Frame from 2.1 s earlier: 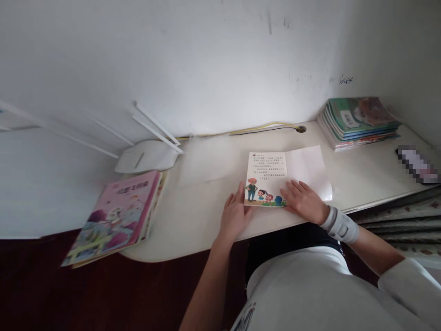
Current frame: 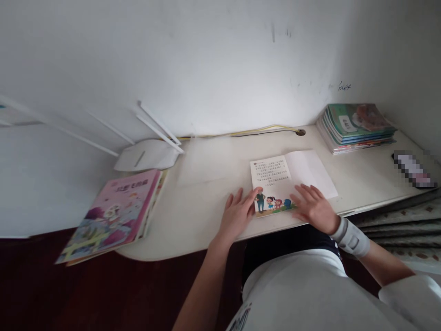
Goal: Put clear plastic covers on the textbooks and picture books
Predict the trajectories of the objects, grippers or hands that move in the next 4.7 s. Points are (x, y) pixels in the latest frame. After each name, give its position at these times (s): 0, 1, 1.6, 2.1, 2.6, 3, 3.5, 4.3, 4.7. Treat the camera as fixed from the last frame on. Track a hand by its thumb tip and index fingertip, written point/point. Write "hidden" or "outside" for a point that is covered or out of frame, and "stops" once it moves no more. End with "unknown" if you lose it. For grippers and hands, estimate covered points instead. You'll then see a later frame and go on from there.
peach picture book with a cartoon house: (289, 182) (289, 172) (288, 173) (290, 171) (291, 172) (291, 173) (289, 188) (301, 181) (320, 183)
clear plastic book cover: (293, 182) (287, 182) (287, 184) (289, 179) (291, 180) (291, 181) (289, 191) (298, 196) (291, 192)
left hand: (250, 206)/(259, 189) (283, 220)/(286, 212) (287, 222)/(289, 217) (269, 162)/(265, 158) (270, 162)/(268, 165) (269, 165)/(270, 163) (264, 191)/(271, 180) (283, 221)/(293, 214) (241, 209)/(248, 212)
right hand: (293, 213)/(290, 197) (295, 200)/(290, 189) (302, 192)/(300, 186) (309, 162)/(311, 158) (311, 158)/(313, 164) (312, 165)/(311, 161) (301, 205)/(293, 192) (303, 170)/(302, 176) (337, 175)/(333, 173)

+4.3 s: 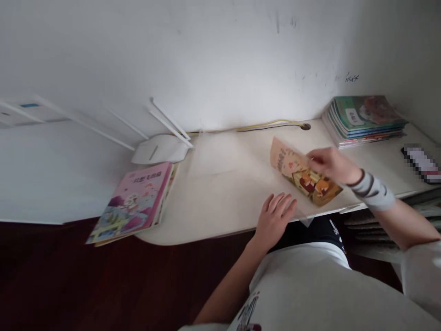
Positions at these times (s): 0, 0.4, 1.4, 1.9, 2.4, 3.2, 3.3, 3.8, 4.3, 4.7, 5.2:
peach picture book with a cartoon house: (305, 174) (325, 177) (314, 171) (303, 172) (303, 175) stops
clear plastic book cover: (302, 188) (295, 185) (288, 180) (270, 178) (265, 183) (258, 181) (258, 182) (260, 183) (262, 185) stops
left hand: (287, 213)/(297, 206) (246, 200)/(253, 203) (306, 202)/(296, 182) unknown
right hand: (307, 163)/(306, 169) (342, 169)/(339, 167) (331, 166)/(322, 155) (287, 193)/(281, 171) (269, 199)/(263, 180) (273, 186)/(266, 176) (274, 185)/(266, 174) (279, 176)/(278, 153) (279, 179)/(280, 161) stops

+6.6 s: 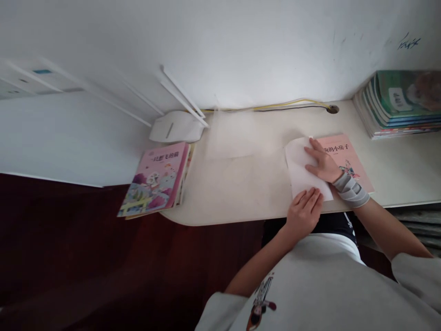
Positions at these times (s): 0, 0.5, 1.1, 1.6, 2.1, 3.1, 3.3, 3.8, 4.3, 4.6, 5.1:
peach picture book with a cartoon house: (327, 168) (328, 168) (327, 169) (325, 170) (324, 171) (324, 176) (341, 183) (347, 179) (326, 171) (330, 177) (328, 177)
clear plastic book cover: (302, 171) (302, 171) (301, 172) (298, 175) (294, 176) (292, 185) (332, 182) (341, 176) (329, 164) (332, 167) (330, 173)
left hand: (318, 205)/(324, 197) (314, 205)/(321, 198) (324, 202)/(329, 194) (321, 203)/(327, 195) (316, 205)/(322, 197) (277, 193)/(280, 198) (331, 210)/(331, 175) (350, 182)/(349, 152) (297, 168)/(294, 174) (296, 172)/(292, 180) (297, 175)/(296, 173)
right hand: (307, 166)/(301, 148) (307, 163)/(301, 148) (305, 164)/(303, 146) (303, 167)/(300, 146) (304, 161)/(300, 145) (317, 170)/(311, 152) (350, 181)/(326, 167) (377, 198)/(390, 173) (370, 159)/(360, 155) (396, 134)/(364, 155) (362, 163)/(355, 161)

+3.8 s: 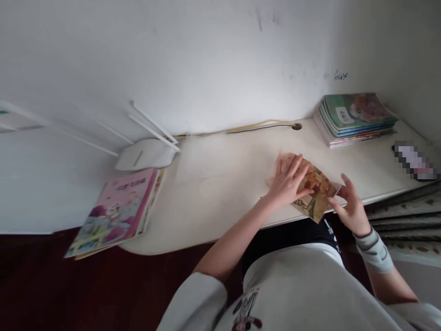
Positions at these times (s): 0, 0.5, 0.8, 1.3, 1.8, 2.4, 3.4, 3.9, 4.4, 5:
peach picture book with a cartoon house: (308, 186) (289, 181) (288, 186) (289, 186) (289, 186) (290, 186) (292, 178) (301, 179) (300, 181) (298, 185)
clear plastic book cover: (303, 184) (291, 174) (289, 176) (291, 182) (291, 184) (291, 183) (292, 178) (300, 178) (300, 178) (299, 183)
left hand: (311, 188)/(306, 161) (263, 181)/(262, 187) (262, 185)/(259, 193) (263, 188)/(263, 186) (269, 196)/(261, 183) (290, 212)/(296, 200) (261, 189)/(255, 179) (272, 181)/(273, 189) (272, 182)/(269, 194) (272, 183)/(272, 192)
right hand: (333, 199)/(342, 175) (321, 166)/(316, 163) (326, 143)/(312, 163) (311, 170)/(309, 169) (315, 168)/(315, 169) (317, 176)/(319, 171) (322, 166)/(319, 167) unknown

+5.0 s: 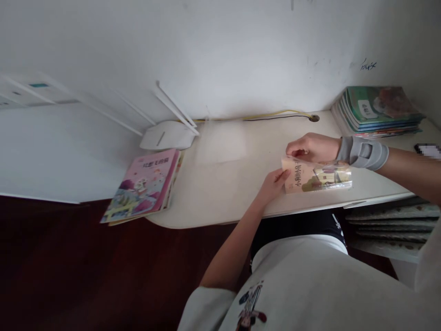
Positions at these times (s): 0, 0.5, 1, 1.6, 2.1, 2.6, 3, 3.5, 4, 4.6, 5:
peach picture book with a cartoon house: (317, 175) (320, 172) (316, 165) (314, 169) (301, 169) (300, 168) (299, 166) (299, 168) (296, 169) (298, 166) (299, 165)
clear plastic book cover: (318, 173) (320, 172) (316, 164) (314, 169) (301, 169) (300, 168) (299, 166) (299, 168) (296, 169) (298, 166) (299, 165)
left hand: (290, 171)/(289, 181) (297, 180)/(295, 176) (309, 185)/(309, 169) (288, 161)/(282, 156) (272, 150)/(273, 150) (312, 174)/(304, 157) (304, 173)/(301, 156) (293, 164)/(288, 153) (271, 158)/(267, 153) (278, 154)/(278, 144) (275, 151)/(273, 154)
right hand: (295, 159)/(293, 162) (292, 156)/(294, 158) (329, 171)/(318, 157) (332, 154)/(335, 154) (322, 146)/(322, 145) (320, 146)/(318, 143) (292, 169)/(294, 154) (300, 166)/(301, 152) (300, 164)/(302, 151) (304, 156)/(305, 143) (318, 143)/(314, 147)

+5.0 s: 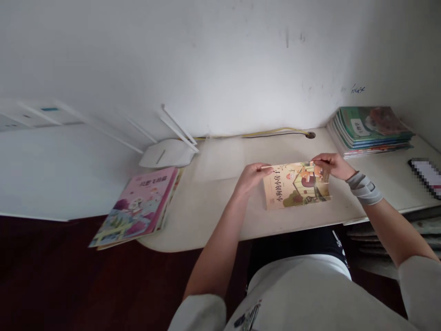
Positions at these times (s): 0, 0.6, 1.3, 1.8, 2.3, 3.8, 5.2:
peach picture book with a cartoon house: (296, 185) (297, 186) (317, 190) (355, 132) hidden (370, 124) (370, 124)
clear plastic book cover: (296, 185) (297, 186) (317, 190) (355, 132) hidden (370, 124) (370, 124)
clear plastic book cover: (220, 159) (220, 159) (220, 159) (220, 159) (220, 159) (291, 159) (284, 183)
left hand: (273, 169)/(272, 171) (273, 170)/(272, 169) (286, 179)/(286, 182) (287, 175)/(289, 171) (289, 175)/(291, 174) (284, 158)/(289, 162) unknown
right hand: (314, 162)/(311, 164) (315, 160)/(319, 161) (317, 204)/(311, 197) (358, 143)/(350, 133) unknown

